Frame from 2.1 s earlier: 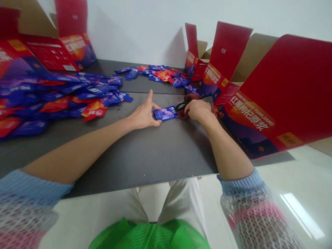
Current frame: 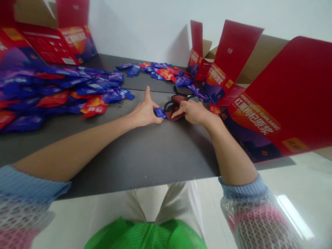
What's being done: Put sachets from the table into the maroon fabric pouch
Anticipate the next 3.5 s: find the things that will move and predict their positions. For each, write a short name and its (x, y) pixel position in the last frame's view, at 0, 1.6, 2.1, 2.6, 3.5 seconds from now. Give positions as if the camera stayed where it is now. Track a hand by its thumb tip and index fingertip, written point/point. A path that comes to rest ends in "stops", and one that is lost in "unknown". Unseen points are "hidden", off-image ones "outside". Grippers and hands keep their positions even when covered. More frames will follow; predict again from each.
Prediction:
blue sachet: (161, 113) (170, 116) (163, 117) (170, 116) (163, 116)
maroon fabric pouch: (178, 106) (189, 103) (173, 100) (185, 106) (176, 109)
left hand: (162, 120)/(148, 83) (162, 123)/(157, 87) (161, 121)/(156, 85) (160, 122)/(158, 87) (159, 123)/(164, 98)
right hand: (185, 115)/(173, 116) (192, 104)/(185, 100) (165, 111)/(161, 109) (189, 103)/(184, 103) (177, 124)/(172, 127)

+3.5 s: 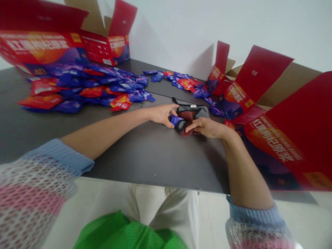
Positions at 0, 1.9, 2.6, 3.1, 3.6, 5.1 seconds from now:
blue sachet: (177, 122) hidden (180, 123) (178, 123) (175, 121) (191, 137)
maroon fabric pouch: (191, 118) (194, 111) (201, 122) (192, 110) (195, 111) (200, 118)
right hand: (189, 132)/(184, 134) (180, 118)/(174, 114) (201, 133)/(189, 133) (197, 111)/(192, 100) (183, 118)/(178, 115) (185, 126)/(176, 126)

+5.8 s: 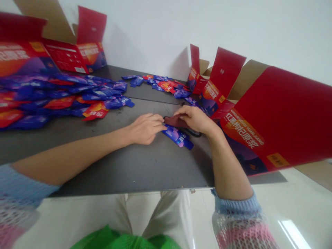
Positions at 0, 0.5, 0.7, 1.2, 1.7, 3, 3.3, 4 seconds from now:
blue sachet: (177, 136) (176, 135) (177, 134) (177, 137) (177, 136) (176, 134) (176, 135) (172, 142)
maroon fabric pouch: (179, 122) (181, 116) (185, 120) (179, 117) (175, 116) (184, 118) (181, 117) (184, 125)
left hand: (153, 132)/(166, 129) (158, 133)/(157, 138) (155, 134)/(160, 131) (157, 130)/(160, 131) (150, 130)/(161, 131) (142, 126)/(162, 130) (146, 126)/(162, 130) (156, 127)/(158, 131)
right hand: (180, 117)/(171, 117) (172, 119)/(176, 120) (183, 117)/(176, 115) (169, 123)/(168, 124) (174, 120)/(165, 123) (181, 120)/(175, 122) (181, 118)/(171, 119) (177, 137)/(176, 137)

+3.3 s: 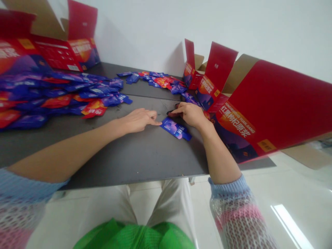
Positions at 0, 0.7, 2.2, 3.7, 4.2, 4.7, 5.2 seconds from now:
blue sachet: (175, 129) (171, 136) (168, 132) (173, 135) (172, 116) (151, 115) (160, 118)
maroon fabric pouch: (178, 111) (182, 119) (180, 126) (188, 119) (202, 98) (167, 103) (182, 111)
left hand: (145, 121)/(161, 125) (155, 122)/(157, 126) (154, 123)/(159, 125) (160, 129)/(171, 126) (162, 119)/(162, 120) (151, 104)/(159, 103) (155, 117)/(160, 116)
right hand: (179, 113)/(169, 114) (176, 130)/(175, 131) (182, 145)/(175, 152) (192, 125)/(179, 124) (214, 91)/(209, 91) (164, 111)/(163, 102) (172, 113)/(167, 111)

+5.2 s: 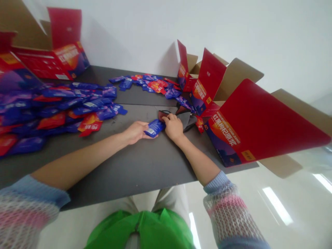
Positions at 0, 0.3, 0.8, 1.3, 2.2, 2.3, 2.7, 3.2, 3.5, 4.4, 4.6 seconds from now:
blue sachet: (155, 128) (153, 129) (151, 132) (153, 128) (153, 125) (154, 125) (158, 125) (151, 132) (150, 128) (151, 133) (152, 130)
maroon fabric pouch: (176, 118) (169, 115) (171, 120) (176, 118) (169, 121) (170, 121) (183, 119) (169, 122) (172, 120) (166, 120) (171, 119)
right hand: (167, 121)/(162, 119) (174, 116)/(165, 111) (157, 130)/(153, 122) (160, 123)/(159, 122) (160, 138)/(155, 139) (161, 136)/(157, 138) (173, 124)/(171, 124) (152, 135)/(151, 125) (158, 128)/(155, 123) (152, 134)/(149, 127) (158, 128)/(155, 122)

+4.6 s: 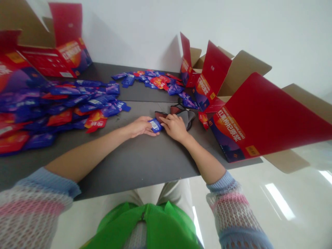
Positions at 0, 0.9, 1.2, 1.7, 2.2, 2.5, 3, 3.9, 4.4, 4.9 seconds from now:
maroon fabric pouch: (175, 115) (167, 115) (179, 114) (178, 114) (167, 115) (161, 117) (172, 113) (165, 116) (176, 112) (171, 119)
left hand: (156, 128)/(158, 124) (151, 125)/(158, 121) (151, 125)/(158, 122) (151, 125)/(158, 122) (151, 120)/(158, 118) (151, 122)/(158, 120) (149, 128)/(158, 122) (156, 129)/(159, 124) stops
right hand: (162, 124)/(159, 118) (154, 125)/(152, 122) (165, 117)/(166, 118) (166, 116)/(166, 117) (154, 123)/(153, 121) (156, 128)/(152, 127) (168, 124)/(163, 124) (160, 129)/(157, 127) (167, 119)/(166, 117) (160, 126)/(158, 124)

